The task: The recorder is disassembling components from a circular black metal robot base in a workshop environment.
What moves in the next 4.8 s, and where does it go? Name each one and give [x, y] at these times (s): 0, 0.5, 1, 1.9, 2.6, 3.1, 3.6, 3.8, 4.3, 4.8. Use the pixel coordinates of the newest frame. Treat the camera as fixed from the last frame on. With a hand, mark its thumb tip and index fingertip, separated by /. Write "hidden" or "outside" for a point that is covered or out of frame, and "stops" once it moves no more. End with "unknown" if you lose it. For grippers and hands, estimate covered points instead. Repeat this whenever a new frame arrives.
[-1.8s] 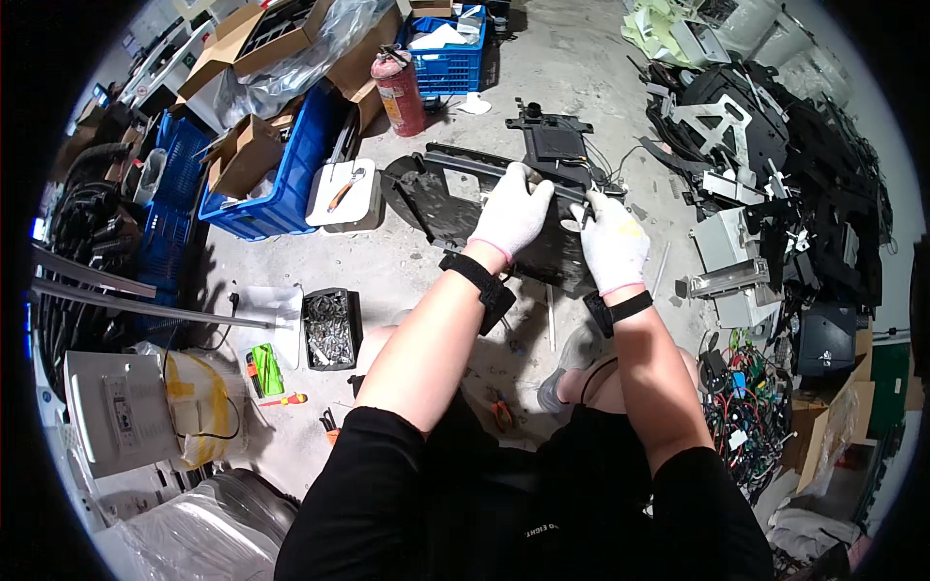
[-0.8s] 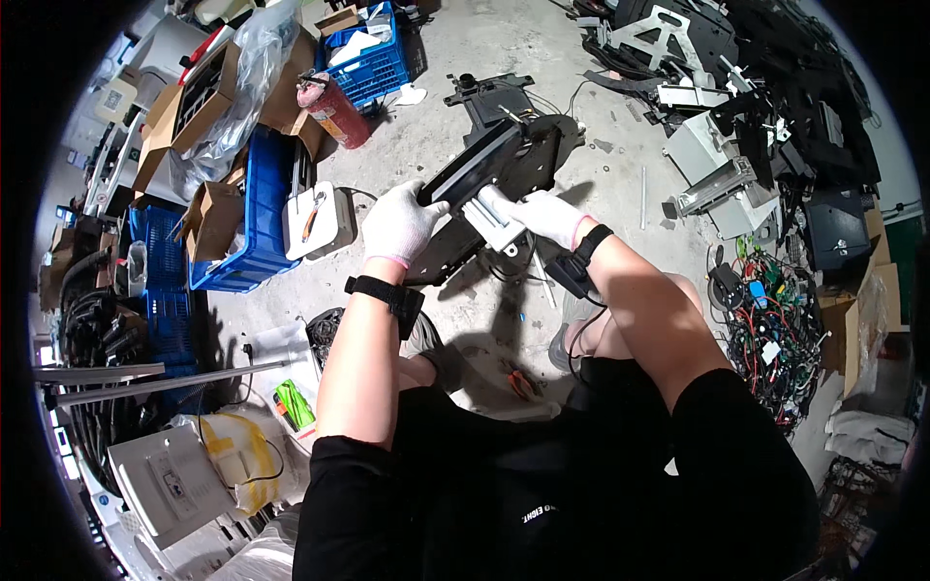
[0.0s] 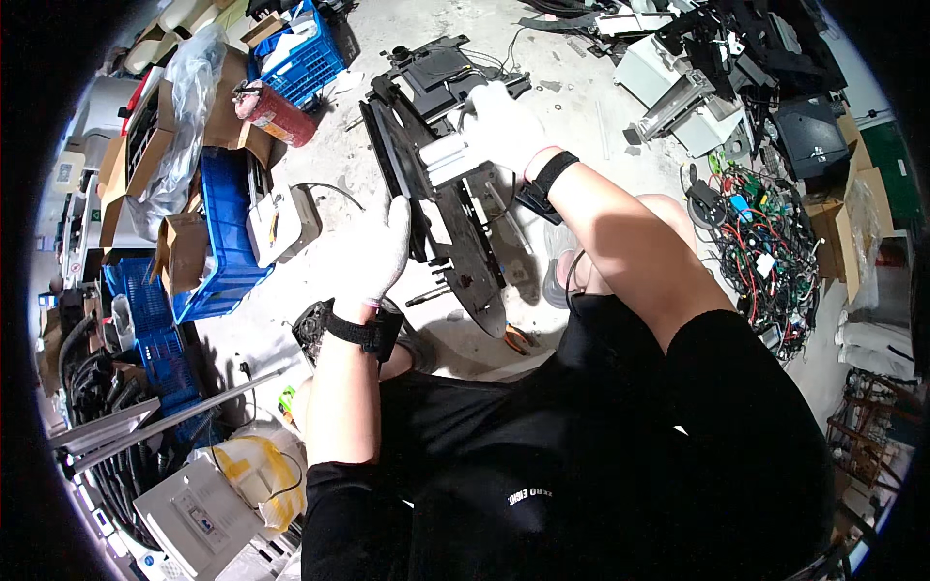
black round metal base plate with silver actuator: [436, 196] [438, 180] [453, 172] [433, 179] [425, 181] [425, 186] [422, 183] stops
left hand: [418, 196]/[398, 181] [403, 203]/[383, 174] [431, 180]/[412, 145] [434, 196]/[417, 171] [424, 204]/[414, 184] [414, 222]/[405, 198] [418, 215]/[406, 193] [416, 219]/[406, 200] [419, 216]/[407, 197] [415, 203]/[407, 181]
right hand: [472, 121]/[483, 107] [470, 182]/[465, 190] [477, 168]/[468, 180] [450, 162]/[442, 171] [450, 183]/[447, 202] [443, 183]/[440, 199] [444, 181]/[436, 194] [444, 186]/[439, 195] [446, 200]/[446, 194] [453, 201]/[457, 185]

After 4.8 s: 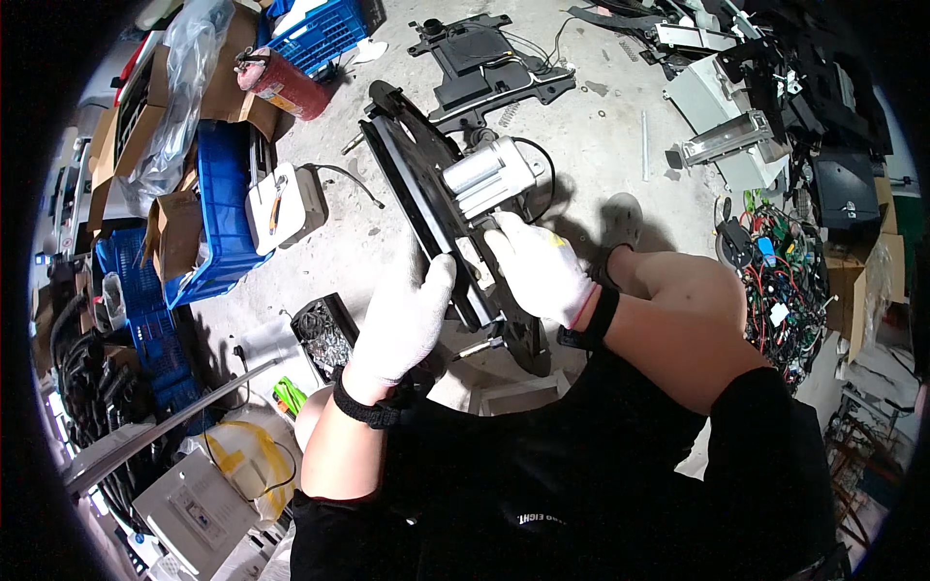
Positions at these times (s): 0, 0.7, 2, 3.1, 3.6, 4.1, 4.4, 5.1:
black round metal base plate with silver actuator: [453, 225] [447, 222] [459, 209] [444, 217] [446, 214] [446, 213] [442, 213] [431, 216]
slim metal wrench: hidden hidden [512, 207] [498, 160] [493, 163] [497, 195] [496, 197] [482, 193]
left hand: [446, 260]/[434, 222] [431, 253]/[422, 212] [428, 231]/[416, 187] [429, 236]/[408, 188] [429, 237]/[410, 188] [420, 239]/[416, 200] [415, 236]/[397, 186] [411, 241]/[388, 191]
right hand: [488, 249]/[493, 225] [490, 232]/[506, 227] [551, 179]/[542, 176] [535, 179]/[545, 172] [532, 156]/[541, 158] [544, 165]/[538, 167] [543, 168]/[536, 177] [524, 164]/[514, 163]

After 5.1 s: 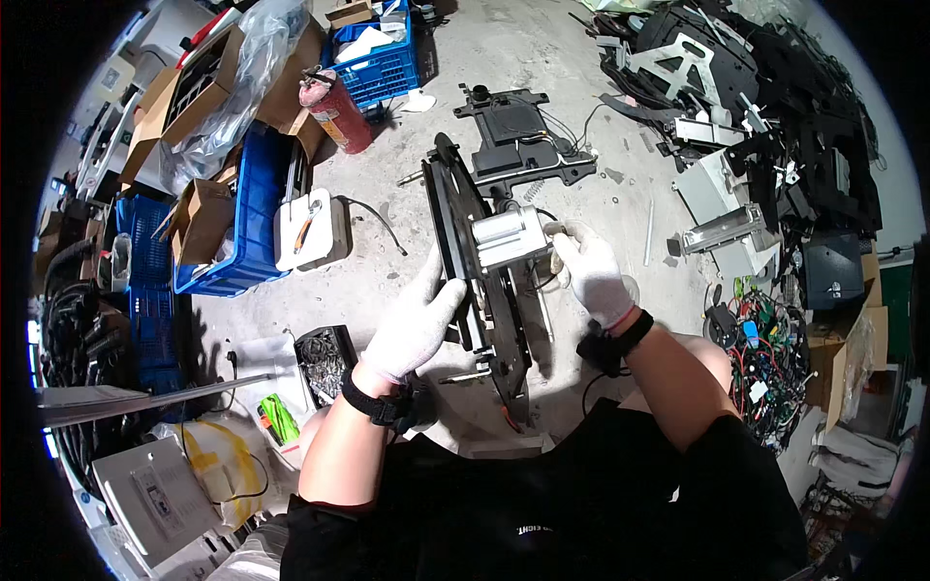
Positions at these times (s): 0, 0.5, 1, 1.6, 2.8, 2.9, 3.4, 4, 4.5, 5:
black round metal base plate with silver actuator: [480, 267] [489, 264] [474, 262] [464, 259] [455, 259] [455, 259] [466, 262] [466, 265] [473, 263] [475, 261]
slim metal wrench: [520, 257] [540, 254] [521, 243] [516, 238] [507, 238] [506, 237] [522, 244] [504, 252] hidden hidden
left hand: [461, 284]/[446, 238] [478, 283]/[463, 236] [455, 268]/[444, 226] [445, 269]/[436, 230] [435, 264]/[428, 228] [437, 266]/[430, 229] [445, 268]/[429, 219] [457, 267]/[447, 224] [470, 272]/[448, 231] [468, 272]/[447, 225]
right hand: [560, 239]/[550, 237] [581, 222]/[560, 234] [569, 237]/[554, 226] [558, 210]/[539, 219] [551, 232]/[546, 219] [545, 229]/[542, 223] [555, 222]/[550, 211] [541, 230]/[536, 217] [493, 274]/[493, 260] [497, 268]/[496, 257]

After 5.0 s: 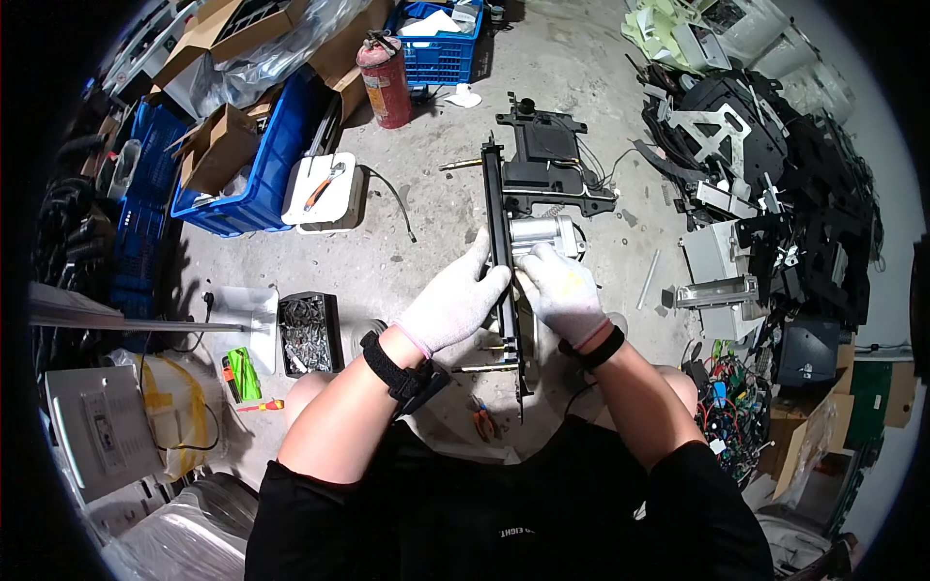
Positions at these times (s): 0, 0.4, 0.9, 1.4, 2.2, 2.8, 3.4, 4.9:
slim metal wrench: hidden hidden hidden hidden hidden hidden [534, 258] [542, 333]
left hand: [499, 273]/[486, 222] [503, 272]/[493, 222] [508, 274]/[495, 229] [511, 275]/[497, 230] [506, 278]/[487, 228] [497, 276]/[483, 229] [513, 270]/[495, 227] [479, 263]/[474, 226]
right hand: [522, 276]/[524, 265] [527, 276]/[529, 269] [526, 277]/[527, 266] [527, 277]/[528, 268] [528, 279]/[527, 266] [523, 277]/[522, 266] [550, 264]/[553, 250] [531, 271]/[521, 282]

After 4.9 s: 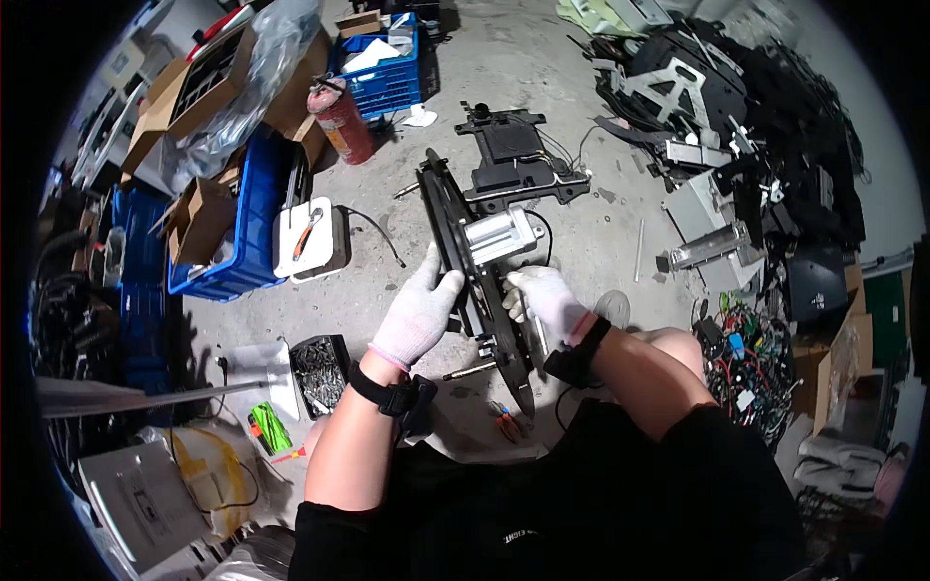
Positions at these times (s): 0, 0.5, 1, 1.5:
left hand: [458, 277]/[447, 243] [460, 284]/[444, 242] [457, 293]/[439, 256] [480, 299]/[459, 260]
right hand: [514, 272]/[507, 284] [495, 270]/[490, 284] [489, 284]/[489, 292] [505, 294]/[512, 277]

